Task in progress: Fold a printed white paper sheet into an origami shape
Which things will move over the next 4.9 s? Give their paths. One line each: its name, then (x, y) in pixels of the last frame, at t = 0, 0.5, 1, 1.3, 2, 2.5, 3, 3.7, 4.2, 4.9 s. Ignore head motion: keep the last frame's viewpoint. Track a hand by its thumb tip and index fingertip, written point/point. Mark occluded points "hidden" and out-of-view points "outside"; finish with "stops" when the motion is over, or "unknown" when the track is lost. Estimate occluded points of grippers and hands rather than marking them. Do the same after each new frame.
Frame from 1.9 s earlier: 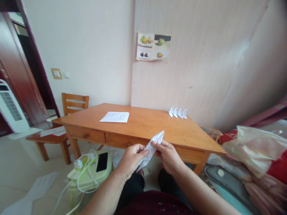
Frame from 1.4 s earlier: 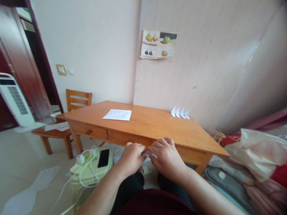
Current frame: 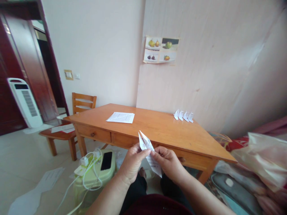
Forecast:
folded printed white paper: (150, 154) (149, 155) (149, 157) (148, 158) (148, 160) (148, 156) (148, 156) (147, 154) (148, 156) (148, 160)
left hand: (150, 149)/(150, 146) (149, 147)/(149, 146) (146, 145)/(147, 145) (146, 145)/(146, 145) (146, 144)/(146, 146) (147, 144)/(147, 147) (149, 146)/(148, 146) (153, 149)/(151, 147) (154, 150)/(153, 148) (155, 152)/(152, 152)
right hand: (152, 152)/(153, 158) (152, 153)/(153, 161) (151, 155)/(153, 162) (150, 156)/(152, 162) (150, 157)/(152, 163) (151, 154)/(151, 161) (151, 154)/(151, 162) (153, 151)/(153, 155) (152, 148)/(154, 152) (152, 145)/(153, 150)

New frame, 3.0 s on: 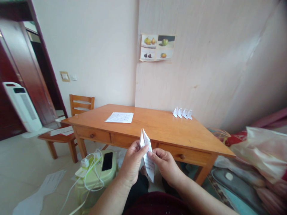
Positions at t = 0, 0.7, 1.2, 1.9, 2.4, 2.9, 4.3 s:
folded printed white paper: (148, 155) (147, 154) (147, 156) (147, 159) stops
left hand: (148, 146)/(147, 146) (152, 148)/(150, 146) (153, 149)/(152, 147) (154, 151)/(152, 151) (153, 149)/(153, 149) (153, 149)/(151, 150) (156, 151)/(153, 150)
right hand: (150, 153)/(151, 161) (152, 150)/(152, 154) (151, 147)/(153, 151) (151, 144)/(152, 149) (152, 145)/(151, 151) (150, 146)/(150, 150) (153, 143)/(154, 147)

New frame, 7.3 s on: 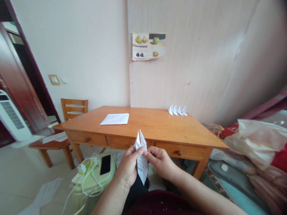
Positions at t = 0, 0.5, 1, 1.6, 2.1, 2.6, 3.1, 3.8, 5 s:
folded printed white paper: (142, 156) (145, 150) (146, 153) (147, 152) (146, 151) (145, 154) (148, 155) stops
left hand: (145, 148)/(144, 147) (148, 148)/(145, 144) (145, 149)/(142, 144) (144, 150)/(144, 152) (147, 146)/(147, 146) (147, 148)/(147, 152) (152, 150)/(150, 157) stops
right hand: (144, 153)/(147, 161) (149, 148)/(149, 155) (150, 148)/(152, 156) (147, 152)/(149, 155) (146, 152)/(148, 157) (147, 150)/(149, 147) (152, 147)/(151, 150) (151, 145)/(153, 149) (151, 147)/(154, 151)

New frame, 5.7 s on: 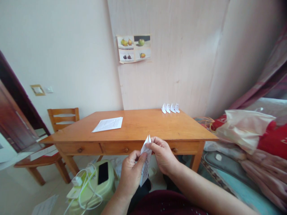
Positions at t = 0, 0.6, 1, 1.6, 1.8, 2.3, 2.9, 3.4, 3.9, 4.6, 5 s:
folded printed white paper: (145, 159) (146, 160) (146, 160) (143, 160) (142, 161) (142, 161) (142, 162) (140, 156) (145, 162) (142, 162) (142, 164)
left hand: (146, 154)/(146, 161) (148, 154)/(146, 162) (148, 154)/(146, 162) (143, 152)/(142, 159) (143, 152)/(142, 159) (142, 153)/(142, 157) (141, 152)/(140, 157) (136, 149)/(136, 152) (136, 151)/(140, 144) (145, 154)/(142, 150) (145, 154)/(144, 153)
right hand: (147, 145)/(150, 147) (148, 141)/(152, 143) (149, 139)/(152, 141) (147, 141)/(147, 148) (143, 147)/(145, 153) (142, 150)/(146, 154) (143, 148)/(149, 156) (141, 153)/(145, 159) (143, 157)/(141, 162) (144, 146)/(144, 150) (143, 148)/(145, 152)

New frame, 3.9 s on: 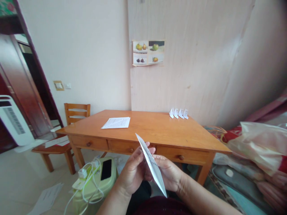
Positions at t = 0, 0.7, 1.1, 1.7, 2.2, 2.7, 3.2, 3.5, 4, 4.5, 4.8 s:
folded printed white paper: (152, 164) (149, 164) (149, 166) (150, 167) (149, 165) (149, 163) (147, 160) (151, 166) (151, 168) (153, 172) (153, 174)
left hand: (144, 152)/(147, 145) (152, 156)/(149, 151) (152, 156)/(151, 155) (153, 158)/(152, 156) (150, 157)/(151, 152) (149, 156)/(149, 150) (144, 156)/(145, 153) (144, 155)/(146, 155) (145, 154)/(145, 157) (145, 154)/(145, 158) (143, 153)/(144, 153)
right hand: (151, 159)/(147, 164) (152, 148)/(151, 152) (151, 150)/(152, 154) (151, 144)/(153, 149) (151, 148)/(151, 152) (148, 153)/(149, 156) (148, 158)/(150, 161) (148, 158)/(150, 161) (146, 158)/(149, 163) (148, 159)/(151, 165) (148, 160)/(151, 165)

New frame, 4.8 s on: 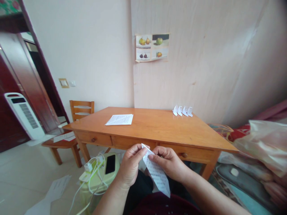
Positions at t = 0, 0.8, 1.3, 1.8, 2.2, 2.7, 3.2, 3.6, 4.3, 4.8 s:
folded printed white paper: (156, 170) (156, 169) (157, 171) (157, 170) (157, 169) (158, 168) (155, 162) (156, 161) (159, 154) (160, 148)
left hand: (146, 149)/(147, 149) (146, 149)/(147, 149) (145, 150)/(147, 148) (145, 149)/(146, 148) (145, 148)/(147, 149) (149, 150)/(150, 149) (152, 151)/(153, 151) (154, 150)/(155, 148) (159, 145)/(159, 148) (162, 144)/(159, 146)
right hand: (151, 157)/(154, 162) (149, 154)/(151, 158) (150, 153)/(153, 160) (150, 153)/(153, 159) (149, 151)/(151, 155) (151, 146)/(152, 151) (154, 148)/(155, 154) (156, 148)/(158, 153) (161, 147)/(163, 153) (165, 144)/(165, 152)

